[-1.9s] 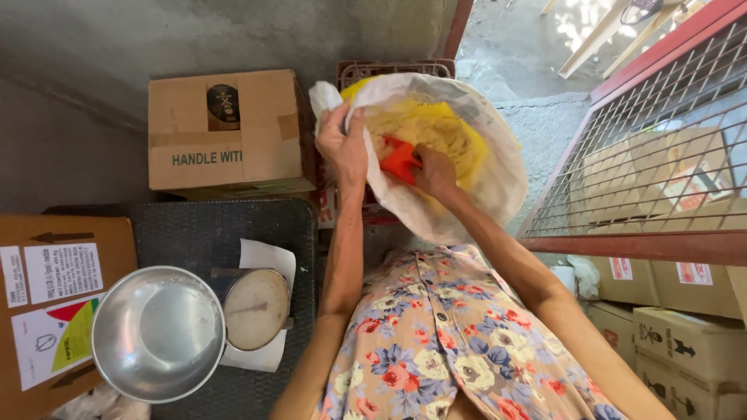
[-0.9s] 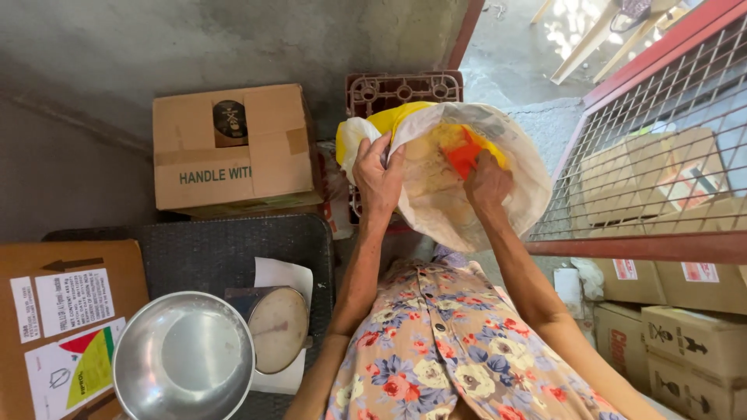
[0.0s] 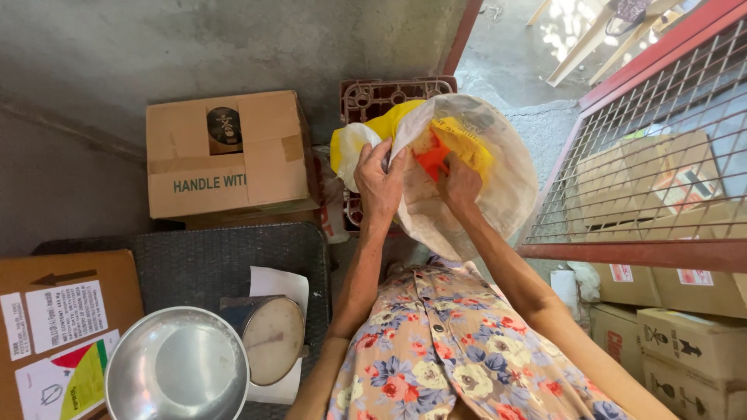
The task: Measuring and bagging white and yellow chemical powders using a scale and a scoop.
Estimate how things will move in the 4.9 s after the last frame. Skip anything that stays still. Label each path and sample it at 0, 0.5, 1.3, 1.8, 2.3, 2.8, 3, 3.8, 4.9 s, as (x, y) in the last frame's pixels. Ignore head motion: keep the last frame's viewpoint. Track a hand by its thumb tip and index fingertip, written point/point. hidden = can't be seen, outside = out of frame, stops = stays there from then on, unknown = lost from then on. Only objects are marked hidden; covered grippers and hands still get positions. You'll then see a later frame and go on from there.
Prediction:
red plastic scoop: (433, 159) (435, 160) (444, 186) (451, 200) (504, 220) (491, 232) (499, 226) (456, 245) (167, 407)
yellow sack of powder with white liner: (448, 170) (449, 169) (436, 171) (408, 163) stops
thin translucent white plastic bag: (355, 142) (349, 143) (344, 166) (353, 215) (414, 199) (478, 189) (479, 193) (410, 220) outside
left hand: (404, 150)/(392, 139) (393, 147)/(380, 134) (365, 164)/(335, 145) (357, 216)/(336, 198) (413, 192)/(410, 181) (478, 191)/(483, 181) (484, 218)/(487, 207) (421, 261)/(404, 247) outside
right hand: (440, 169)/(447, 162) (445, 172)/(454, 171) (459, 203)/(470, 201) (471, 215)/(482, 215) (529, 240)/(542, 242) (511, 247)/(522, 250) (509, 235)/(519, 238) (468, 250)/(479, 247) (183, 398)/(179, 383)

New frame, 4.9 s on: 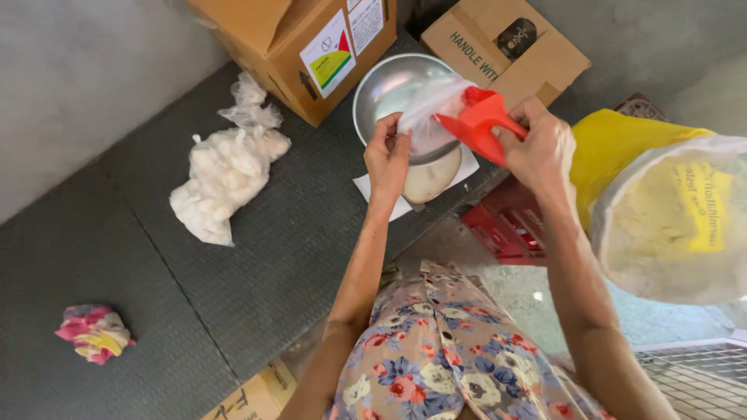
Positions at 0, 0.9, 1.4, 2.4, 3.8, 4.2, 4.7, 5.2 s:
red plastic scoop: (479, 125) (427, 80) (424, 72) (408, 84) (443, 86) (489, 86) (738, 235) (650, 278)
thin translucent white plastic bag: (430, 114) (401, 117) (407, 113) (404, 115) (415, 109) (420, 101) (460, 127) (460, 127)
left hand: (407, 130)/(404, 117) (378, 114)/(375, 103) (386, 108)/(382, 93) (380, 104)/(376, 86) (399, 107)/(395, 89) (399, 104)/(388, 81) (520, 128)/(518, 106) (635, 255)/(642, 225)
right hand: (495, 131)/(512, 120) (442, 46)/(429, 57) (438, 40)/(434, 47) (424, 74)/(421, 77) (465, 83)/(462, 66) (516, 93)/(529, 76) outside (674, 288)/(673, 285)

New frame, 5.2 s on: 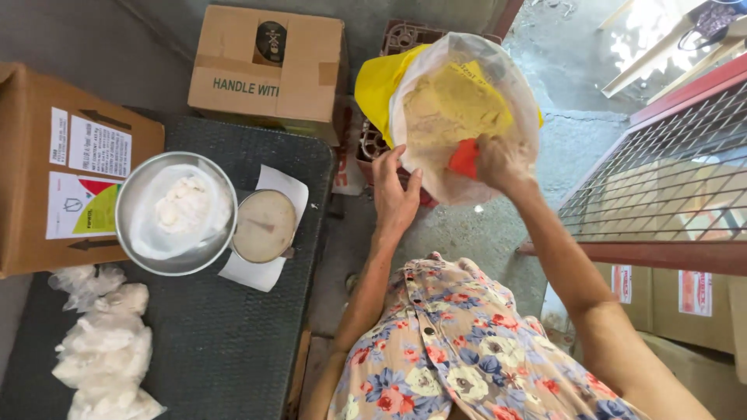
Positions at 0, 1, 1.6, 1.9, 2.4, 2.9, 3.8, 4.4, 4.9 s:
red plastic scoop: (466, 159) (469, 140) (471, 123) (452, 126) (470, 108) (432, 117) (467, 108) (452, 134) (433, 146)
yellow sack of powder with white liner: (453, 114) (463, 128) (463, 128) (464, 129) (465, 131) (463, 130) (465, 132) stops
left hand: (419, 172)/(402, 146) (409, 104)/(393, 88) (409, 106)/(393, 89) (410, 105)/(394, 89) (410, 110)/(394, 95) (408, 109)/(395, 95) (410, 109)/(400, 98) (409, 109)/(400, 97) (416, 112)/(414, 105)
right hand: (483, 153)/(483, 150) (482, 152)/(486, 150) (480, 138)/(486, 131) (473, 139)/(475, 139) (486, 124)/(486, 122) (442, 126)/(446, 121) (478, 128)/(478, 125) (466, 144)/(469, 137) (433, 156)/(441, 148)

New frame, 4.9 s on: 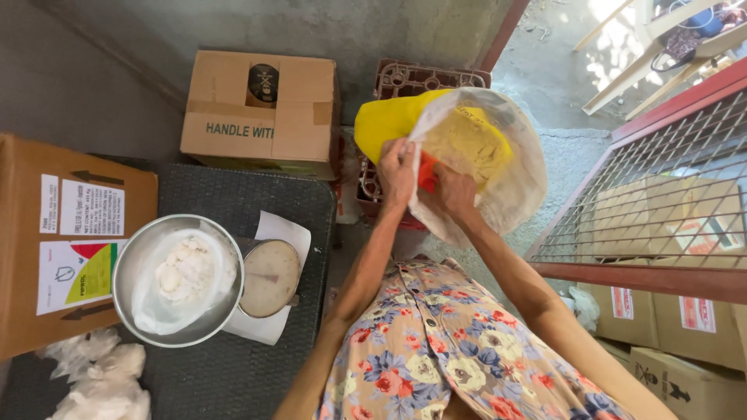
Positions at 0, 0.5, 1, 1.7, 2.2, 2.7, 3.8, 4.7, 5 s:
red plastic scoop: (427, 171) (434, 166) (459, 162) (459, 169) (458, 164) (464, 154) (453, 152) (422, 166) (411, 161)
left hand: (410, 143)/(408, 136) (402, 143)/(400, 133) (390, 132)/(388, 123) (396, 132)/(394, 125) (388, 136)/(384, 128) (393, 134)/(389, 127) (393, 136)/(388, 128) (393, 140)/(389, 132) (394, 143)/(391, 135)
right hand: (428, 181)/(435, 174) (445, 170)/(451, 168) (466, 172)/(471, 168) (470, 183)/(478, 180) (470, 176)/(475, 172) (479, 166)/(482, 160) (474, 162)/(471, 159) (437, 176)/(438, 170) (415, 164)/(420, 159)

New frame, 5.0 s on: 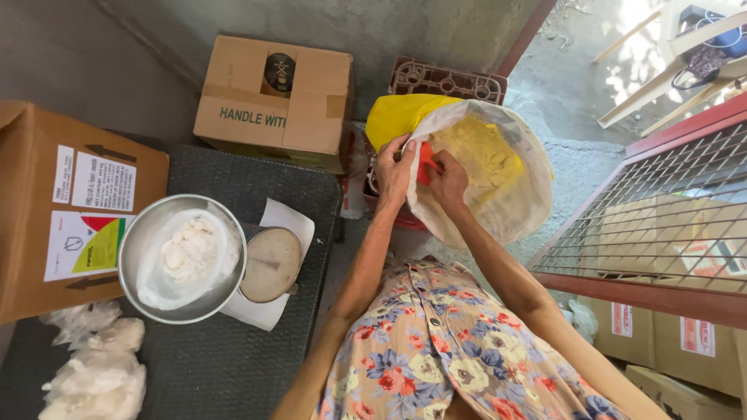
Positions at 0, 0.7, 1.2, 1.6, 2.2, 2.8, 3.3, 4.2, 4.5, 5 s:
red plastic scoop: (426, 162) (479, 165) (467, 169) (433, 170) (293, 194) (128, 248) (74, 254) (194, 204) (307, 181) (447, 176)
yellow sack of powder with white liner: (468, 167) (468, 149) (450, 145) (418, 144) stops
thin translucent white plastic bag: (187, 255) (187, 255) (187, 255) (187, 255) (187, 255) (134, 237) (127, 243) (96, 267) stops
left hand: (412, 143)/(409, 135) (408, 106)/(409, 94) (393, 139)/(375, 127) (316, 201)/(311, 190) (100, 308)/(56, 317) (85, 266)/(88, 254) (75, 265)/(77, 252) (62, 292)/(42, 281) (54, 333)/(11, 339) (355, 230)/(352, 219)
right hand: (430, 166)/(436, 161) (498, 185)/(505, 186) (488, 184)/(498, 185) (454, 192)/(468, 189) (320, 209)/(328, 203) (121, 256)/(108, 249) (62, 272)/(50, 279) (205, 212)/(209, 209) (335, 199)/(335, 193) (469, 184)/(472, 174)

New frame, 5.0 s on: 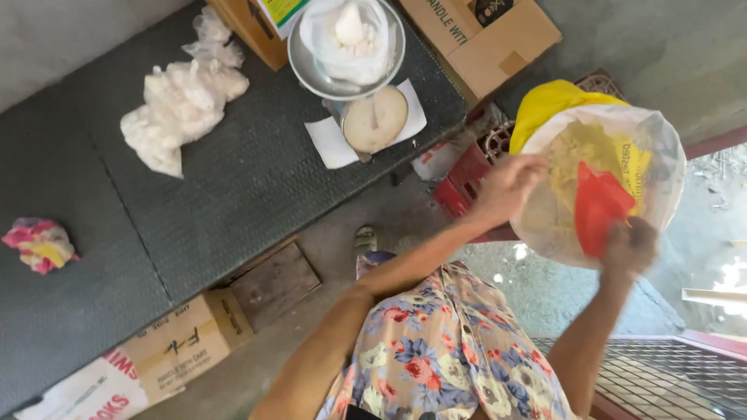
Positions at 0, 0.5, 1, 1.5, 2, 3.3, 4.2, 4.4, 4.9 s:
red plastic scoop: (599, 209) (595, 193) stops
thin translucent white plastic bag: (348, 39) (348, 39) (348, 39) (348, 39) (363, 4) outside (377, 22) (390, 10) (421, 22)
left hand: (532, 172)/(537, 162) (536, 194)/(562, 178) (452, 136)/(455, 120) (331, 8)/outside outside outside (393, 72)/(378, 45) (391, 58)/(377, 45) (411, 68)/(406, 56)
right hand: (620, 227)/(631, 222) (560, 217)/(551, 178) (511, 150)/(514, 130) (398, 12)/outside outside (372, 80)/(377, 18) (350, 43)/(357, 28) (363, 29)/(367, 4) outside

